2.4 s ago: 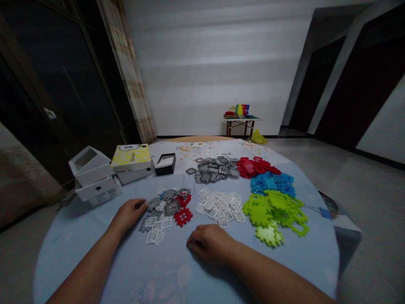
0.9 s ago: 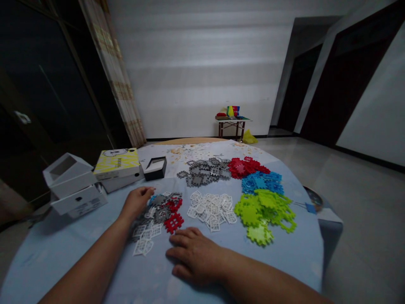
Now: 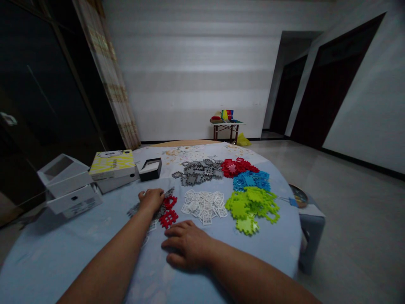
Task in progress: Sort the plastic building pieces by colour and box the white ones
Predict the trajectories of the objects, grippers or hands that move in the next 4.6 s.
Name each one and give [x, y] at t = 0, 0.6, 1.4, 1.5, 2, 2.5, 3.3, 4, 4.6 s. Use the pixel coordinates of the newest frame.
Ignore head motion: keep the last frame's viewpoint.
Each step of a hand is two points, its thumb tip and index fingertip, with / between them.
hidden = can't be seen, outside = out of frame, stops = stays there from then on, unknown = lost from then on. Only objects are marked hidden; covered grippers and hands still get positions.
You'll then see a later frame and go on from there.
left hand: [165, 194]/[166, 197] [181, 189]/[184, 187] [142, 218]/[145, 215] [141, 219]/[144, 216] [146, 220]/[150, 212] [146, 220]/[150, 215] [148, 212]/[148, 201] [186, 187]/[182, 181] [175, 215]/[181, 199]

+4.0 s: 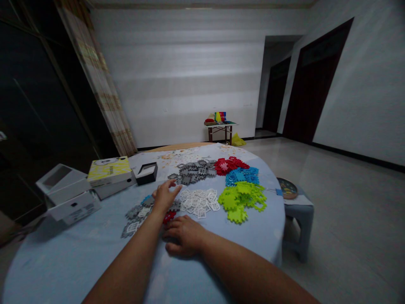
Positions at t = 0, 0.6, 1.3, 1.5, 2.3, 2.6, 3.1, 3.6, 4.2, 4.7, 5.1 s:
white square frame piece: hidden hidden hidden hidden hidden hidden hidden hidden hidden [149, 213] [150, 204]
left hand: [180, 186]/[176, 181] [171, 213]/[176, 198] [175, 201]/[175, 191] [178, 172]/[170, 167] [155, 213]/[155, 212] [161, 213]/[159, 213] [164, 197]/[166, 200] [148, 201]/[150, 200] [148, 213]/[145, 212] [151, 211]/[149, 211] [149, 203]/[151, 206]
right hand: [167, 251]/[163, 241] [167, 251]/[163, 241] [166, 250]/[162, 240] [167, 250]/[162, 239] [167, 251]/[162, 241] [167, 251]/[161, 241] [167, 251]/[161, 241] [170, 252]/[170, 249] [170, 252]/[168, 246] stops

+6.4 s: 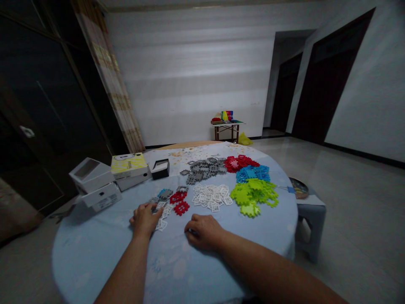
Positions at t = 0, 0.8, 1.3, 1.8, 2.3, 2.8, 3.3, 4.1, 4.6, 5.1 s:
left hand: [161, 208]/[156, 206] [152, 203]/[151, 204] [195, 183]/[193, 183] [162, 229]/[160, 202] [167, 209]/[160, 194] [173, 208]/[172, 204] [177, 194]/[176, 196] [165, 205]/[164, 202] [165, 214]/[162, 209] [165, 212]/[163, 207]
right hand: [189, 235]/[186, 232] [189, 236]/[186, 232] [189, 236]/[186, 231] [189, 235]/[186, 231] [189, 235]/[186, 232] [189, 235]/[186, 232] [189, 234]/[186, 231] [191, 233]/[188, 231] [200, 219]/[197, 218] [222, 209]/[221, 211]

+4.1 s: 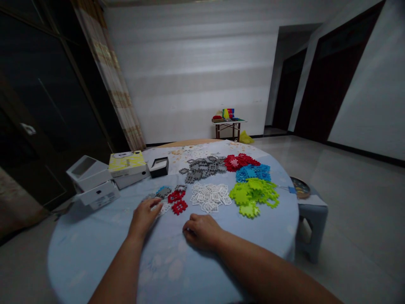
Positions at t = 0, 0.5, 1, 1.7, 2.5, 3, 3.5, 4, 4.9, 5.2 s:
left hand: [163, 204]/[162, 201] [163, 213]/[160, 208] [163, 211]/[161, 206] [193, 182]/[190, 178] [161, 215]/[159, 208] [155, 203]/[156, 203] [188, 187]/[187, 186] [180, 213]/[179, 200] [233, 158]/[227, 158] [223, 157]/[215, 157]
right hand: [188, 234]/[185, 231] [198, 220]/[195, 218] [221, 209]/[220, 211] [220, 210]/[220, 212] [220, 210]/[219, 211] [220, 209]/[219, 211] [220, 209]/[219, 211] [220, 208]/[219, 210] [220, 212]/[216, 213] [220, 212]/[216, 213]

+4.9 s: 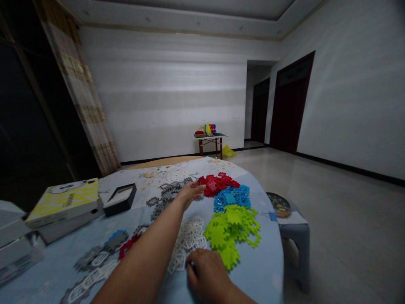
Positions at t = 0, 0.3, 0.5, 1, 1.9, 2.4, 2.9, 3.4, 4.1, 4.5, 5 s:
grey open frame piece: [142, 230] [142, 230] [142, 230] [142, 230] [141, 221] hidden hidden hidden hidden hidden hidden
left hand: [207, 187]/[203, 185] [196, 187]/[190, 185] [167, 201]/[163, 200] [131, 243]/[130, 239] [147, 219]/[144, 221] [135, 213]/[133, 210] [115, 249]/[113, 236] [117, 249]/[113, 236] [156, 202]/[157, 203] [115, 234]/[116, 229] [79, 268]/[82, 258]

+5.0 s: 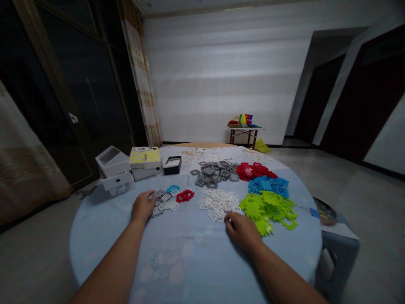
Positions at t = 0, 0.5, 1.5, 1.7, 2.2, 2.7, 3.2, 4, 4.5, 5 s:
left hand: [155, 196]/[154, 192] [159, 197]/[154, 191] [193, 181]/[189, 173] [176, 186]/[175, 181] [164, 196]/[165, 195] [173, 195]/[175, 191] [173, 188]/[175, 189] [185, 184]/[185, 185] [190, 188]/[188, 189] [186, 180]/[185, 180]

